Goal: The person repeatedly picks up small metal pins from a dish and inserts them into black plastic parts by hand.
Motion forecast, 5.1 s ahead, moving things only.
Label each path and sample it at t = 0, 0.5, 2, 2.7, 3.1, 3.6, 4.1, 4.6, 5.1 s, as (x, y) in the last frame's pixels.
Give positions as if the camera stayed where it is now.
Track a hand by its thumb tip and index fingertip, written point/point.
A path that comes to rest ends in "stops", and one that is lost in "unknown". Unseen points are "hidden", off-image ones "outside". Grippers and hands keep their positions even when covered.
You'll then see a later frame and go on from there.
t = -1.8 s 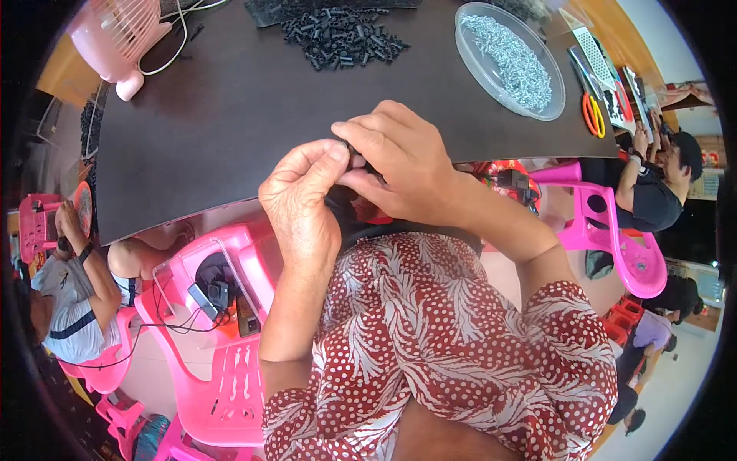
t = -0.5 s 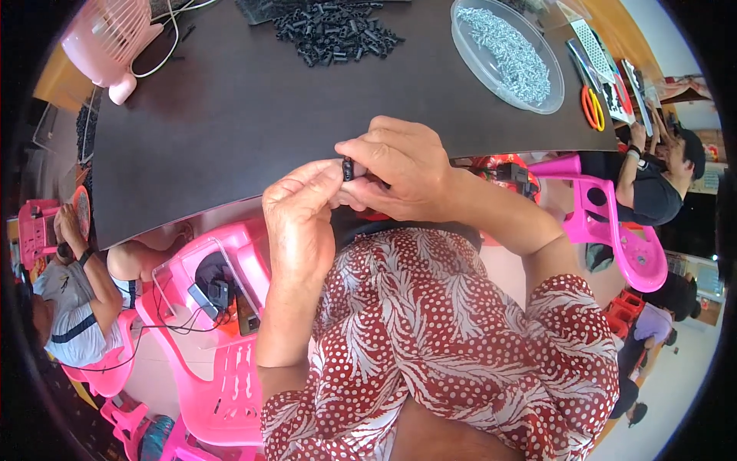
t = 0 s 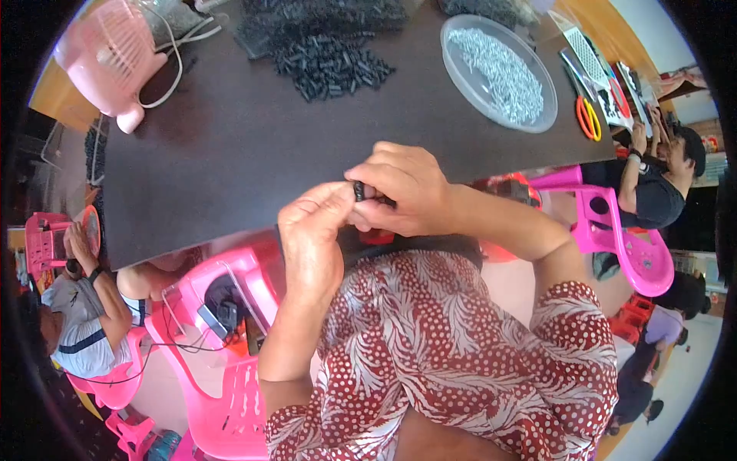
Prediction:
black plastic sleeve: (358, 190) outside hidden hidden hidden hidden hidden hidden hidden
black plastic sleeve: hidden hidden (281, 102) (314, 154) (324, 164) (332, 168) stops
left hand: (345, 189)/(358, 190) (243, 94)/(254, 65) (278, 111)/(270, 104) (314, 161)/(303, 142) (324, 171)/(303, 149) (320, 171)/(321, 159) (334, 178)/(326, 165) (340, 175)/(330, 161) (334, 178)/(326, 164)
right hand: (359, 198)/(353, 173) outside (378, 106)/(373, 93) (333, 162)/(328, 155) (337, 174)/(341, 162) (347, 180)/(348, 157) (475, 75)/(475, 75) (471, 68)/(475, 72) (479, 67)/(472, 64)

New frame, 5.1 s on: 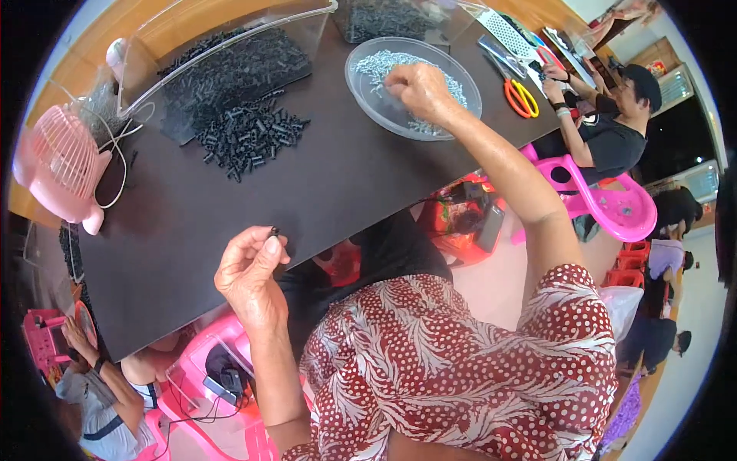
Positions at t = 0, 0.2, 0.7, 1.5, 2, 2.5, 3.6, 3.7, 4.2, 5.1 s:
black plastic sleeve: (274, 232) (275, 231) (276, 226) (272, 233) (275, 230) hidden (253, 235) (253, 236) (258, 234) (265, 244)
left hand: (274, 239)/(265, 227) (275, 238)/(266, 228) (275, 236)/(267, 225) (270, 241)/(264, 231) (275, 239)/(267, 226) (276, 243)/(267, 229) (255, 243)/(246, 231) (255, 243)/(246, 231) (259, 245)/(250, 230) (257, 244)/(260, 233)
right hand: (395, 86)/(388, 85) (386, 91)/(385, 91) (392, 90)/(393, 89) (382, 99)/(385, 100) (307, 191)/(304, 184) (291, 250)/(273, 234) (240, 182)/(239, 176) (245, 193)/(240, 187) (252, 222)/(246, 220) (267, 227)/(257, 226)

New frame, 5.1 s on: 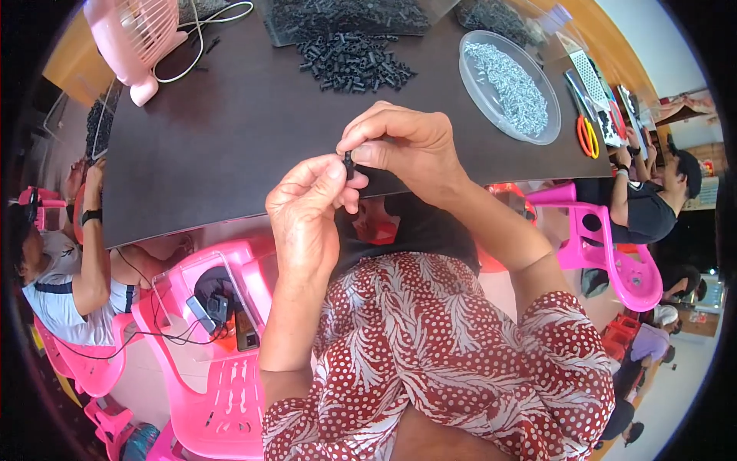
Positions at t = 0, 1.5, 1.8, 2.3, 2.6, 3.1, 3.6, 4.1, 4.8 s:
black plastic sleeve: (349, 168) (351, 179) (355, 184) (358, 188) (357, 188) (430, 109) outside hidden hidden
left hand: (338, 166)/(344, 157) (337, 166)/(346, 167) (341, 170)/(354, 173) (345, 184)/(366, 185) (345, 183)/(360, 181) (309, 133)/(309, 120) (282, 87)/(294, 67) (301, 95)/(305, 80) (315, 113)/(308, 98)
right hand: (359, 152)/(351, 146) (348, 197)/(347, 153) (352, 196)/(352, 161) (358, 192)/(356, 167) (357, 195)/(356, 172) (433, 118)/(429, 94) (539, 3)/outside outside (462, 55)/(459, 42)

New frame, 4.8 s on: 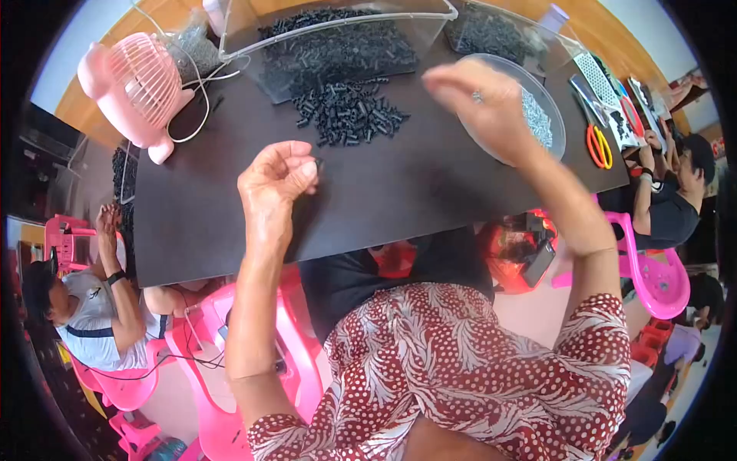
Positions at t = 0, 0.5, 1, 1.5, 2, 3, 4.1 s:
black plastic sleeve: (318, 165) (342, 205) (336, 209) (344, 216) (351, 214) (358, 210) hidden
left hand: (310, 164)/(303, 149) (337, 207)/(327, 190) (338, 215)/(328, 196) (343, 223)/(334, 203) (350, 217)/(346, 207) (347, 213)/(350, 205) (348, 225)/(346, 210)
right hand: (440, 86)/(434, 72) (356, 203)/(351, 194) (358, 220)/(351, 213) (365, 237)/(362, 223) (484, 107)/(479, 106) (383, 191)/(382, 185) (362, 222)/(348, 217)

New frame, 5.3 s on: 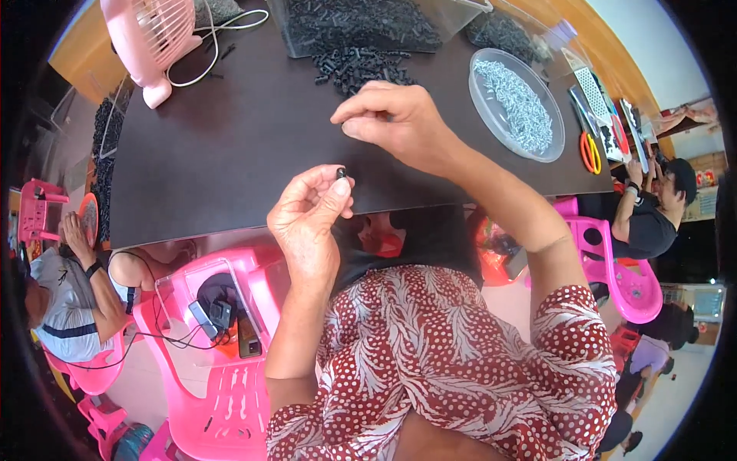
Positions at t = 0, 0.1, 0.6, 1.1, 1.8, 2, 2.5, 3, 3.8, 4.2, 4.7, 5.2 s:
black plastic sleeve: (341, 174) (342, 171) (354, 175) (359, 175) (360, 182) (362, 184) (364, 188) (364, 193) (366, 199) (365, 200) (369, 206) (385, 198)
small black plastic insert: hidden (348, 140) (357, 165) hidden hidden hidden hidden hidden hidden hidden hidden hidden
left hand: (344, 180)/(339, 168) (345, 179)/(340, 168) (356, 183)/(349, 170) (355, 179)/(354, 169) (350, 182)/(352, 175) (348, 179)/(352, 175) (355, 185)/(361, 182) (357, 187)/(364, 185) (353, 189)/(362, 191) (348, 192)/(361, 191) (357, 200)/(372, 205) (366, 194)/(376, 197)
right hand: (352, 130)/(344, 122) (357, 142)/(347, 134) (368, 163)/(363, 154) (368, 167)/(366, 159) (368, 199)/(359, 163) (363, 197)/(358, 159) (372, 197)/(361, 163) (370, 202)/(361, 170) (366, 209)/(357, 179) (369, 208)/(365, 176) (373, 209)/(367, 188) (386, 200)/(383, 178)

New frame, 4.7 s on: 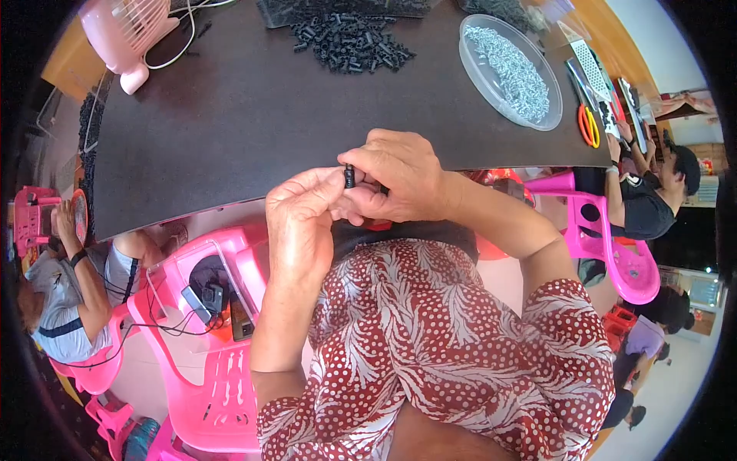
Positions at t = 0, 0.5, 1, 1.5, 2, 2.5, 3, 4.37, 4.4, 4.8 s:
black plastic sleeve: (349, 177) (366, 168) (511, 4) hidden hidden hidden hidden hidden hidden hidden
black plastic sleeve: hidden hidden hidden (298, 71) (331, 117) (336, 135) (338, 148) (355, 157) (353, 156) (348, 153)
small metal pin: hidden hidden hidden hidden hidden hidden hidden (376, 132) (373, 134) (353, 145)
left hand: (335, 171)/(353, 176) (345, 164)/(357, 168) (290, 59)/(287, 42) (283, 75)/(285, 71) (327, 123)/(322, 111) (331, 143)/(328, 127) (338, 148)/(334, 139) (343, 154)/(354, 145) (342, 153)/(353, 144) (344, 157)/(345, 143)
right hand: (354, 180)/(346, 157) (368, 170)/(363, 146) (507, 13)/outside outside (348, 110)/(344, 115) (349, 140)/(352, 135) (403, 139)/(404, 126) (392, 127)/(386, 120) (389, 130)/(382, 122) (367, 140)/(363, 124)

